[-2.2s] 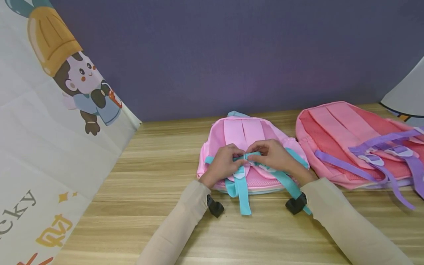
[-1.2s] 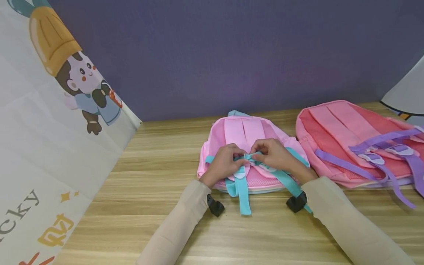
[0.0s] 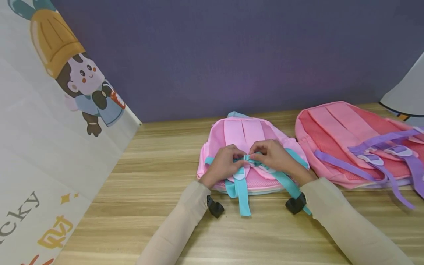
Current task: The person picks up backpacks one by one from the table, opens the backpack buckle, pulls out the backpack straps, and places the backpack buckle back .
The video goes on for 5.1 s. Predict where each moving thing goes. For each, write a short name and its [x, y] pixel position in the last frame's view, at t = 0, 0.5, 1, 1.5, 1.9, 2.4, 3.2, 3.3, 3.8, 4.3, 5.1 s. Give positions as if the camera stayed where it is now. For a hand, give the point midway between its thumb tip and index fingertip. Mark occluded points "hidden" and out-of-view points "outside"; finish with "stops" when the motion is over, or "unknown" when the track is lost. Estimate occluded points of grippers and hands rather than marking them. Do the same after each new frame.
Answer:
right hand: [252, 158] [250, 158] [251, 158] [251, 156] [250, 157] [252, 158] [250, 157] [250, 157] [251, 157] [249, 157] [267, 139]

